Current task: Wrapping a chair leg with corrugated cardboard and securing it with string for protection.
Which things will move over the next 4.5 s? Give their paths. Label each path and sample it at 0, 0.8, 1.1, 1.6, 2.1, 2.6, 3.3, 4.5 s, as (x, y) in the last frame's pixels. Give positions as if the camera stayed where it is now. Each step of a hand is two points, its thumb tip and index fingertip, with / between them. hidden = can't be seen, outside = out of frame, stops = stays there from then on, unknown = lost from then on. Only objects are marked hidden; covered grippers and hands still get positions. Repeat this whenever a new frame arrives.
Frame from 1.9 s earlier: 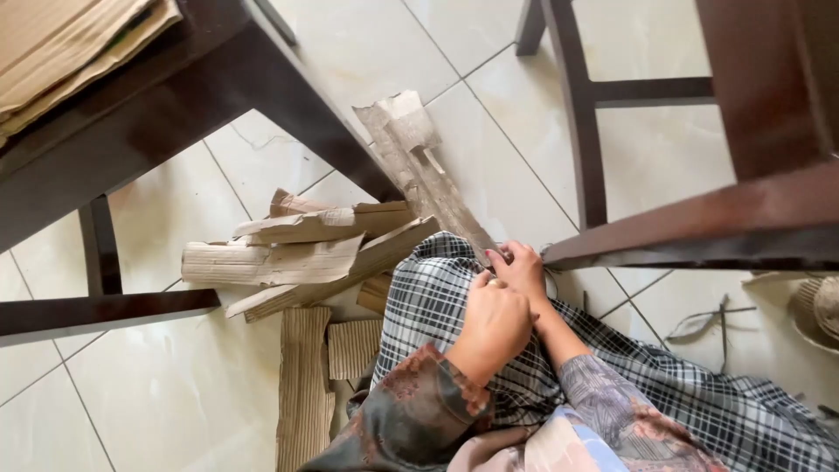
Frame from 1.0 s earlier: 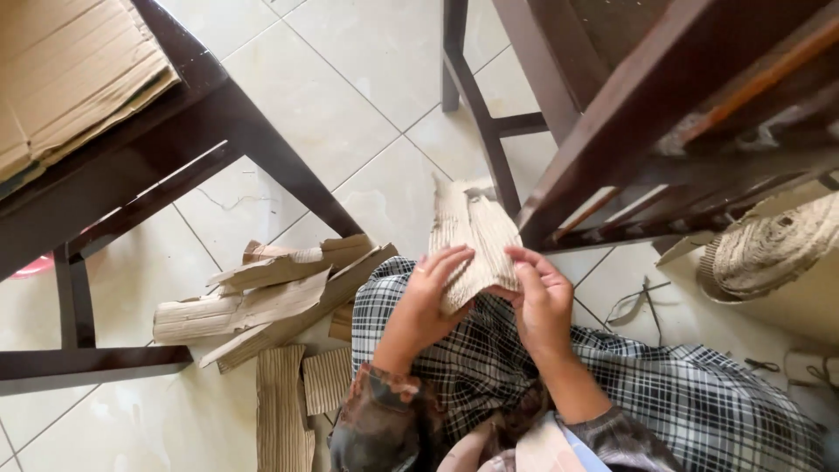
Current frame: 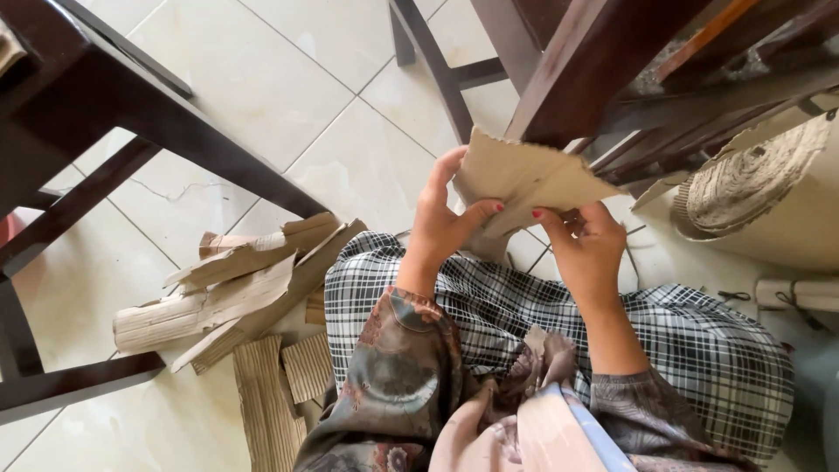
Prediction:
corrugated cardboard sheet: (522, 186) (529, 193) (531, 193) (533, 189) (530, 183) (520, 175) (528, 154) (503, 199)
dark grey string: hidden hidden hidden hidden (608, 226) (538, 191) (518, 193) (658, 217)
left hand: (505, 205)/(467, 147) (514, 212)/(448, 158) (517, 210)/(451, 155) (515, 210)/(453, 156) (515, 202)/(473, 204) (501, 199)/(487, 201) (549, 185)/(537, 171) (479, 196)/(448, 158)
right hand: (542, 214)/(557, 202) (513, 264)/(519, 268) (543, 245)/(544, 251) (584, 234)/(578, 239) (601, 238)/(603, 216) (568, 172)/(545, 174) (557, 180)/(551, 178) (688, 243)/(707, 233)

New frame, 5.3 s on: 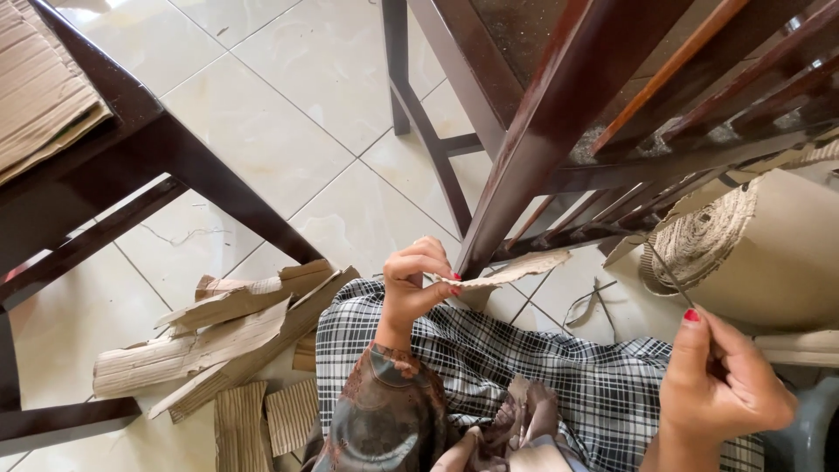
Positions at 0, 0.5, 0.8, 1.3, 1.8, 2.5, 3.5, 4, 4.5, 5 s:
corrugated cardboard sheet: (498, 277) (511, 281) (522, 283) (492, 268) (481, 267) (536, 297) (512, 268) (512, 256) (484, 240) (490, 219)
dark grey string: (669, 274) (623, 270) (591, 238) (559, 208) (521, 220) (543, 235) (522, 220) (454, 209) (445, 221) (462, 220)
left hand: (457, 292)/(455, 280) (465, 295)/(463, 284) (485, 295)/(474, 286) (440, 249)/(462, 198) (430, 201)/(417, 176) (463, 248)/(447, 229) (458, 200)/(457, 185) (424, 215)/(422, 209) (428, 225)/(423, 233) (458, 238)/(452, 257)
right hand: (703, 312)/(708, 309) (645, 293)/(653, 285) (617, 262)/(616, 265) (577, 221)/(569, 223) (531, 212)/(526, 208) (557, 243)/(548, 248) (536, 238)/(529, 243) (572, 250)/(554, 243) (472, 242)/(554, 235) (477, 227)/(482, 223)

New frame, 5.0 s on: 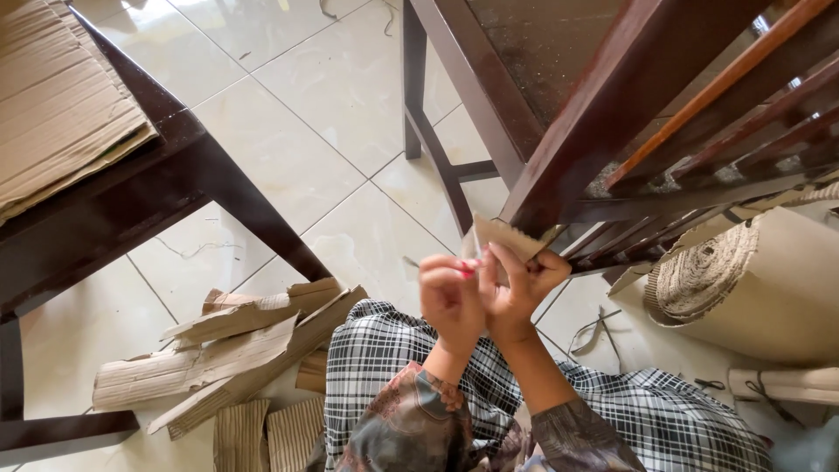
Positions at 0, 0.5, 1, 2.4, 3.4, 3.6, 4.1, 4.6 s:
corrugated cardboard sheet: (501, 243) (511, 251) (515, 253) (511, 265) (513, 271) stops
dark grey string: (475, 243) (510, 244) (533, 256) (519, 262) (528, 242) (527, 242) stops
left hand: (472, 259)/(465, 278) (503, 250)/(500, 238) (512, 248)/(519, 251) (507, 259)/(519, 266) (493, 244)/(499, 256) (490, 238)/(490, 249) (493, 237)/(492, 245) (505, 244)/(507, 244)
right hand: (488, 249)/(494, 246) (512, 259)/(513, 246) (529, 282)/(541, 267) (533, 258)/(526, 264) (561, 229)/(563, 240) (566, 232)/(568, 241) (534, 245)/(528, 256) (532, 247)/(526, 256)

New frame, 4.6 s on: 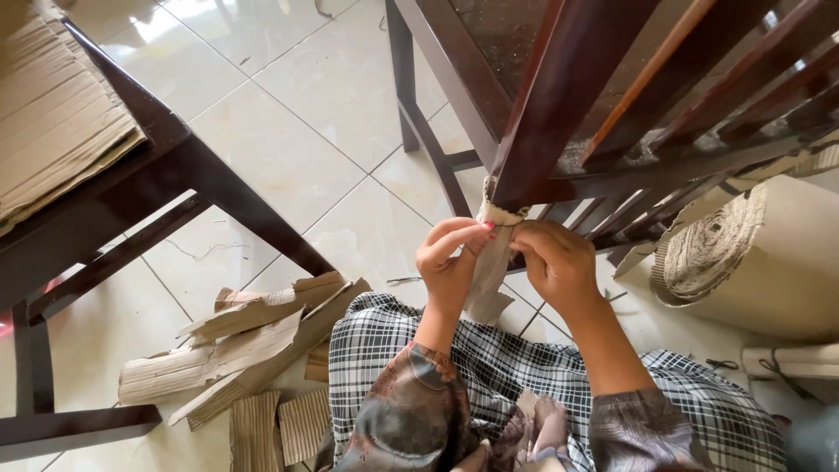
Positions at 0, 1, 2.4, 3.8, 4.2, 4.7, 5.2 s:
dark grey string: (503, 224) (515, 241) (508, 223) (506, 231) (504, 232) (493, 235) (493, 235)
left hand: (488, 229)/(489, 229) (516, 235)/(510, 231) (502, 225)/(497, 200) (506, 244)/(481, 222) (496, 241)/(475, 221) (476, 258)/(459, 251) (529, 384)/(537, 355)
right hand: (514, 230)/(509, 240) (527, 244)/(524, 258) (520, 231)/(516, 231) (511, 239)/(510, 240) (509, 240)/(511, 236) (558, 274)/(563, 246) (592, 339)/(589, 335)

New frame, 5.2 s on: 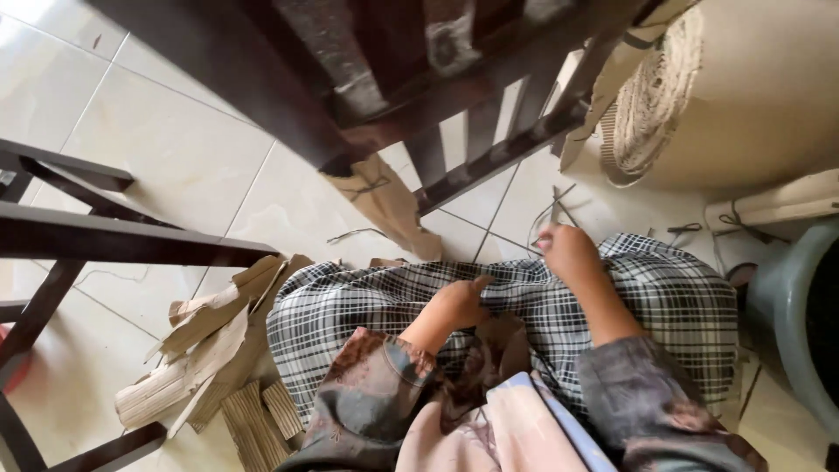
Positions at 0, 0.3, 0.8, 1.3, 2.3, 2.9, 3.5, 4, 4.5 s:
dark grey string: (553, 207) (554, 206) (464, 262) (414, 264) (454, 221) (408, 197) (406, 189) (344, 211) (385, 256)
left hand: (485, 309)/(490, 276) (490, 306)/(497, 292) (450, 261)/(451, 271) (415, 256)/(419, 257) (331, 241)/(328, 229) (333, 228)/(326, 215) (343, 185)/(343, 166) (323, 229)/(316, 220) (396, 268)/(395, 258)
right hand: (541, 244)/(539, 240) (521, 248)/(528, 253) (474, 297)/(470, 293) (439, 269)/(437, 266) (499, 256)/(501, 263) (441, 205)/(437, 203) (416, 185)/(418, 188) (423, 220)/(416, 210) (394, 258)/(394, 246)

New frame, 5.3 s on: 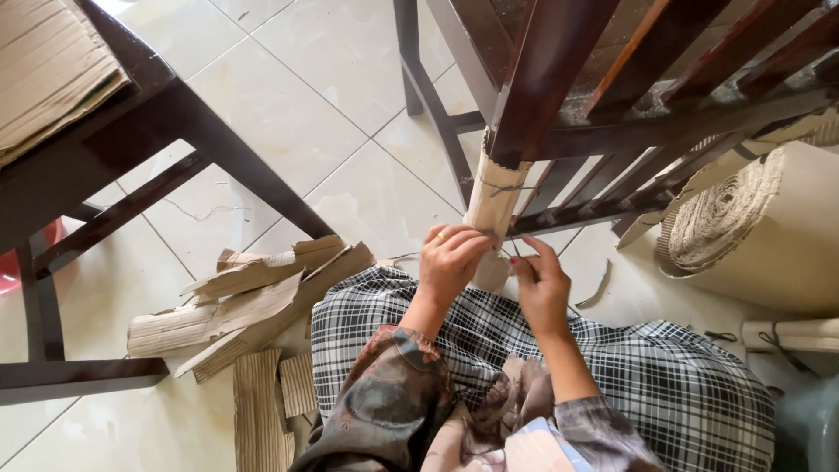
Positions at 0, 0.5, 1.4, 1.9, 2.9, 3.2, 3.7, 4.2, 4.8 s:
dark grey string: (507, 252) (503, 254) (497, 245) (482, 241) (481, 233) (489, 238) (479, 229) (480, 232) (470, 227)
left hand: (490, 241)/(492, 242) (496, 240)/(502, 247) (488, 238)/(489, 241) (468, 231)/(472, 225) (446, 242)/(454, 248) (489, 280)/(492, 294) (441, 220)/(447, 234) (455, 201)/(460, 209) (444, 198)/(448, 205)
right hand: (519, 258)/(521, 239) (501, 266)/(497, 268) (501, 245)/(499, 244) (493, 251)/(491, 249) (513, 220)/(512, 222) (511, 221)/(511, 222) (514, 219)/(514, 223) (517, 257)/(500, 254) (514, 248)/(504, 248)

